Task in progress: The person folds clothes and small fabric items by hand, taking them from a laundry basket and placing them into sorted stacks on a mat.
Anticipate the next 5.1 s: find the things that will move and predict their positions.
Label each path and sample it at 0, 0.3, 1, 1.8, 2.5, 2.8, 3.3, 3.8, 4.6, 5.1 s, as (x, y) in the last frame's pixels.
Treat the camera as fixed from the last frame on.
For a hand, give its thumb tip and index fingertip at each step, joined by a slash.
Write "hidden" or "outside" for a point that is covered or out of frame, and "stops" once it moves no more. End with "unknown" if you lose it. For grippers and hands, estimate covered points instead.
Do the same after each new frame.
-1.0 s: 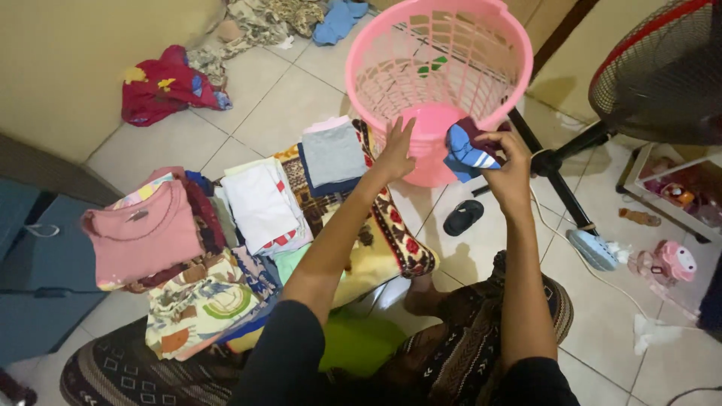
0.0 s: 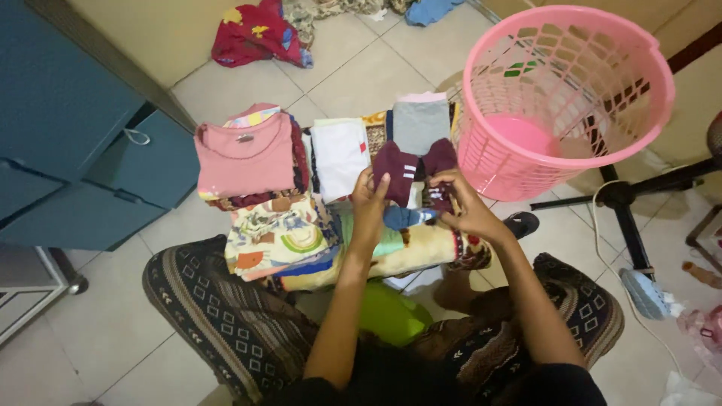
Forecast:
maroon sock with white stripes: (395, 171) (385, 186) (343, 216) (357, 222) (389, 215) (414, 205) (376, 203) (366, 203) (347, 201) (363, 209)
maroon sock with white stripes: (440, 169) (451, 169) (382, 215) (363, 254) (396, 212) (421, 202) (376, 203) (366, 203) (347, 201) (363, 209)
blue patterned socks: (408, 217) (408, 217) (408, 217) (408, 217) (408, 217) (408, 217) (408, 217) (417, 241) (367, 213) hidden
small white socks: (416, 195) (416, 195) (416, 195) (416, 195) (416, 195) (416, 195) (416, 195) (416, 195) (416, 199) (394, 223)
left hand: (388, 177)/(384, 166) (373, 177)/(382, 176) (325, 198)/(344, 212) (332, 202)/(349, 210) (340, 204)/(365, 190) (394, 208)/(396, 190) (410, 226)/(404, 203) (376, 215)/(373, 197) (366, 208)/(362, 195) (374, 218)/(378, 208)
right hand: (440, 215)/(434, 184) (451, 190)/(462, 161) (414, 198)/(423, 171) (389, 228)/(390, 225) (436, 192)/(434, 182) (450, 187)/(466, 172) (404, 207)/(402, 182) (430, 238)/(429, 236) (411, 205)/(434, 189) (399, 223)/(400, 209)

